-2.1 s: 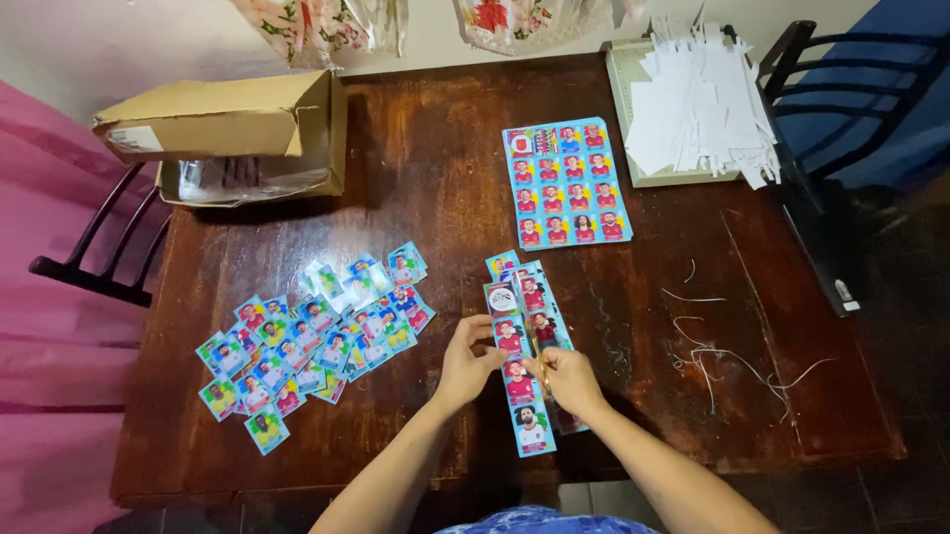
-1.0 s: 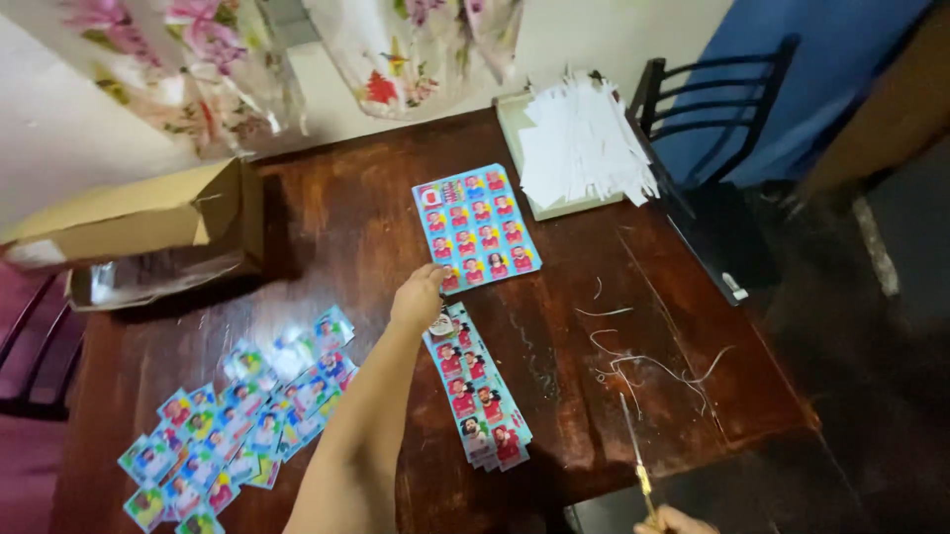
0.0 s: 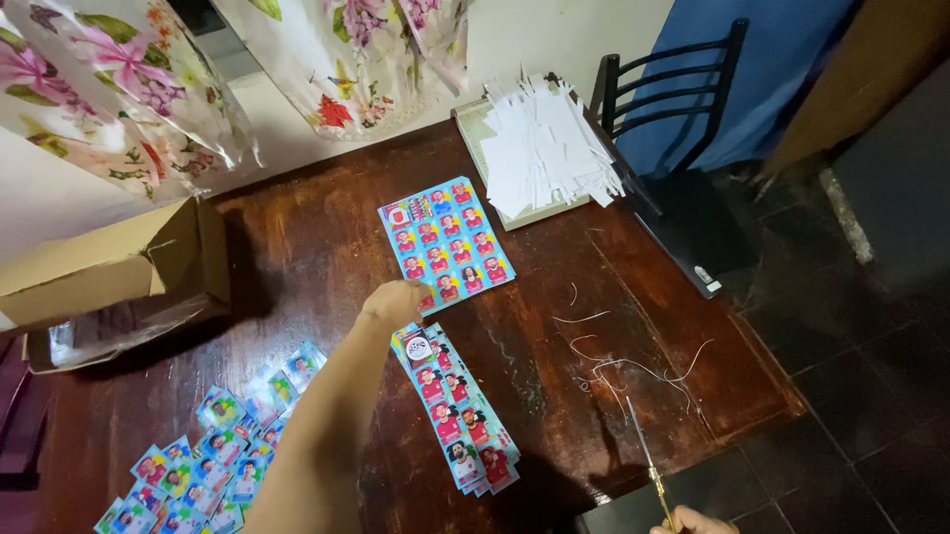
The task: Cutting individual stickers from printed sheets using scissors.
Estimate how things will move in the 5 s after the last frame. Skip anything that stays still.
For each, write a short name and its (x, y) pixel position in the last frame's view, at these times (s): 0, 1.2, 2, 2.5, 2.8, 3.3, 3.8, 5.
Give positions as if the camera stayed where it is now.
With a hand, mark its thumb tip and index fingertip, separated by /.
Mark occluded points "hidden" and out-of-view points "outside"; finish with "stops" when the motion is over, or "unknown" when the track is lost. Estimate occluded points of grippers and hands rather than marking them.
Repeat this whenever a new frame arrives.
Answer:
gold-handled scissors: (653, 472) (615, 461) (566, 461) (515, 462) (510, 457) stops
sticker sheet of red-shirted players: (447, 245) (425, 302) (369, 319) (266, 313) (302, 325) (304, 317) stops
left hand: (417, 323)/(424, 297) (389, 329)/(385, 318) (329, 352)/(317, 330) (269, 404)/(245, 384) (308, 410)/(272, 385) (317, 414)/(268, 394) (323, 419)/(273, 395) (321, 428)/(268, 407)
right hand: (655, 518)/(673, 532) (622, 517)/(644, 530) (578, 523)/(597, 520) outside/(545, 528) outside/(534, 527) outside/(528, 514) outside/(530, 513) outside/(526, 517)

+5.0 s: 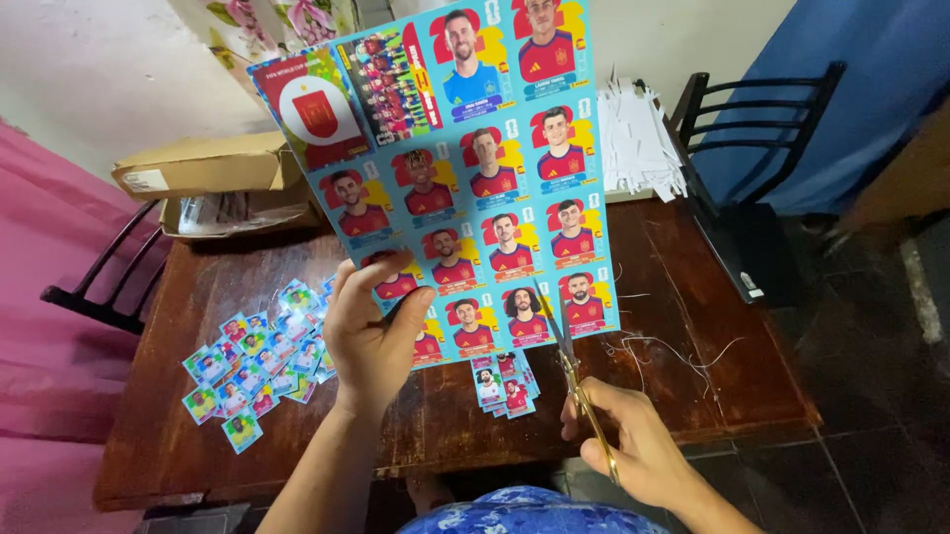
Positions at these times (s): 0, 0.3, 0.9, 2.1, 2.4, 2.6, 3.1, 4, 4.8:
gold-handled scissors: (572, 368) (571, 369) (571, 373) (561, 365) (563, 367) (563, 368) (558, 359) (559, 356) (573, 341)
sticker sheet of red-shirted players: (460, 185) (464, 189) (462, 196) (479, 260) (480, 261) (480, 260) (481, 285) (491, 315) (508, 339)
left hand: (431, 294)/(402, 261) (436, 294)/(409, 261) (435, 296)/(409, 261) (448, 329)/(433, 295) (450, 329)/(434, 297) (450, 327)/(435, 294) (446, 351)/(433, 316) (456, 382)/(443, 347) (468, 399)/(461, 363)
right hand: (579, 449)/(574, 422) (572, 450)/(576, 434) (562, 440)/(580, 447) (548, 403)/(554, 407) (550, 405)/(559, 412) (549, 405)/(560, 413) (553, 399)/(549, 399) (542, 398)/(562, 404) (559, 372)/(545, 350)

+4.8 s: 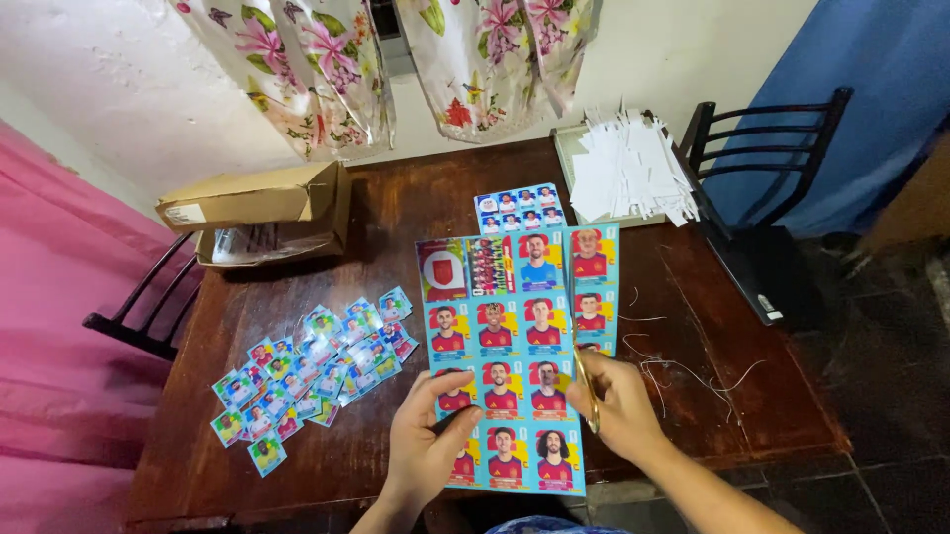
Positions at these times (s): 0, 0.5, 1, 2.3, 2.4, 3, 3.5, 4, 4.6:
gold-handled scissors: (579, 359) (574, 361) (568, 367) (561, 384) (559, 385) (554, 385) (553, 385) (552, 388) (531, 380)
sticker sheet of red-shirted players: (517, 356) (513, 366) (526, 373) (473, 207) (469, 210) (467, 214) (467, 220) (462, 222) (455, 247)
sticker strip of four red-shirted players: hidden (582, 317) (557, 374) stops
left hand: (478, 413)/(471, 378) (477, 421)/(473, 387) (504, 413)/(498, 388) (472, 289)/(442, 248) (471, 291)/(441, 249) (469, 296)/(437, 258) (469, 301)/(436, 261) (464, 303)/(432, 264) (453, 316)/(429, 274)
right hand: (565, 388)/(553, 368) (557, 383)/(559, 385) (553, 372)/(554, 389) (563, 448)/(564, 434) (559, 449)/(565, 429) (557, 456)/(561, 434) (550, 457)/(566, 451) (548, 446)/(564, 456) (570, 432)/(553, 446)

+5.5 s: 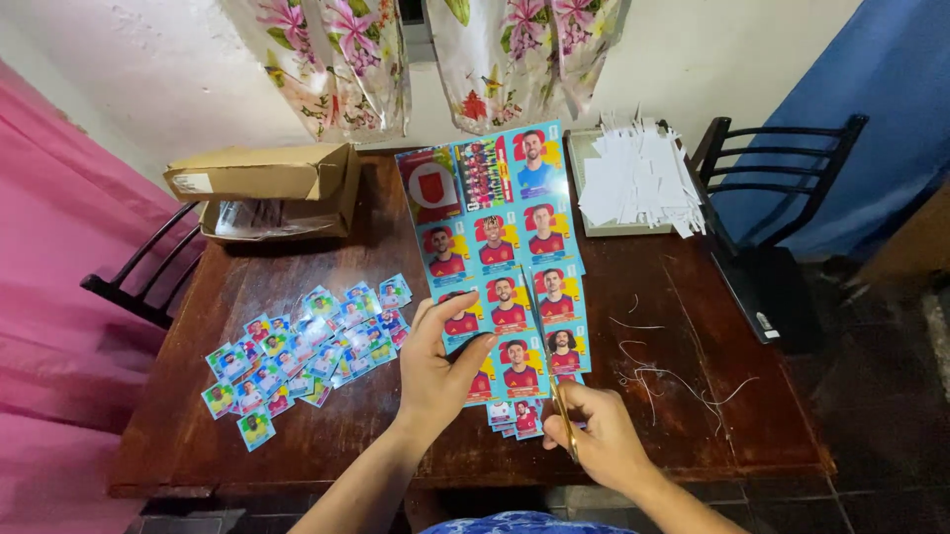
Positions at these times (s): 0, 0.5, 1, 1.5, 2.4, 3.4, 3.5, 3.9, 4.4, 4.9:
gold-handled scissors: (555, 386) (557, 390) (548, 390) (555, 382) (570, 390) (568, 385) (569, 386) (575, 382) stops
sticker sheet of red-shirted players: (500, 273) (499, 269) (484, 282) (508, 326) (527, 332) (521, 336) (522, 336) (533, 351) stops
left hand: (494, 341)/(476, 298) (495, 342)/(476, 298) (465, 323)/(448, 280) (483, 343)/(473, 298) (500, 350)/(491, 305) (485, 343)/(467, 287) (484, 344)/(467, 290) (495, 357)/(482, 302) stops
right hand: (541, 419)/(546, 421) (538, 421)/(563, 432) (536, 427)/(564, 436) (550, 425)/(546, 412) (554, 428)/(572, 428) (558, 424)/(561, 420) (560, 427)/(566, 427) (569, 424)/(557, 404) (565, 424)/(561, 408) (566, 423)/(563, 411)

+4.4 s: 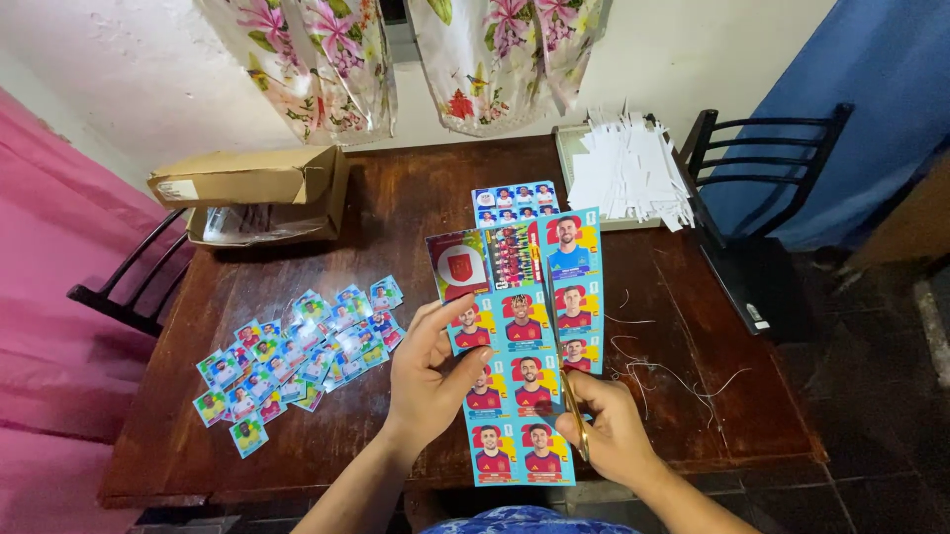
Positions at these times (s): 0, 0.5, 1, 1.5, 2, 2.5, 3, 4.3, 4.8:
gold-handled scissors: (564, 377) (564, 379) (561, 376) (561, 375) (560, 378) (559, 366) (540, 372) (560, 413) (553, 381)
sticker sheet of red-shirted players: (521, 347) (522, 348) (518, 346) (515, 347) (516, 365) (502, 360) (486, 370) (472, 204) (498, 193)
sticker strip with blue goalkeeper: hidden hidden hidden hidden hidden (552, 296) (522, 301) (514, 383) (514, 383)
left hand: (485, 355)/(471, 300) (485, 353)/(471, 301) (483, 353)/(466, 300) (481, 355)/(464, 303) (484, 366)/(469, 311) (486, 363)/(472, 310) (476, 370)/(461, 322) (477, 287)/(459, 236) (504, 293)/(483, 235)
right hand: (551, 418)/(548, 402) (553, 417)/(551, 405) (552, 418)/(561, 414) (544, 417)/(565, 418) (543, 409)/(555, 410) (539, 390)/(552, 397) (522, 388)/(539, 397) (562, 459)/(567, 462) (557, 439)/(563, 440)

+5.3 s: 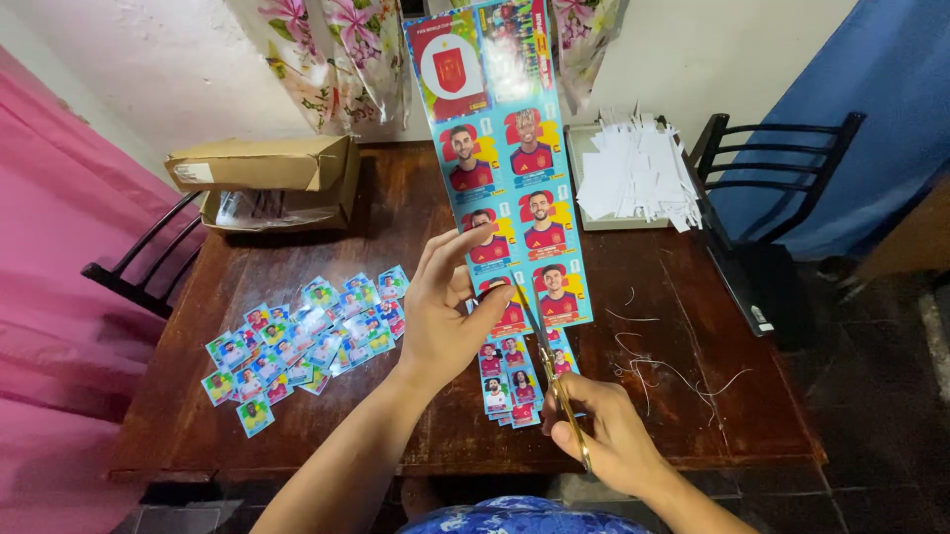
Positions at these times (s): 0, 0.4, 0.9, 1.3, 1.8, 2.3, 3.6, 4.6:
gold-handled scissors: (551, 371) (548, 369) (550, 369) (550, 369) (539, 379) (525, 380) (527, 377) (531, 385)
sticker sheet of red-shirted players: (505, 187) (503, 188) (502, 189) (498, 188) (483, 225) (482, 270) (486, 282) (491, 286)
left hand: (507, 289)/(485, 229) (507, 291)/(484, 230) (505, 292)/(483, 228) (505, 292)/(481, 229) (466, 270)/(450, 227) (464, 311)/(447, 260) (473, 330)/(457, 272) (471, 336)/(458, 285)
right hand: (550, 426)/(556, 417) (551, 429)/(556, 420) (544, 430)/(562, 435) (544, 426)/(561, 435) (549, 449)/(563, 454) (540, 450)/(545, 444) (593, 413)/(557, 455) (530, 440)/(524, 422)

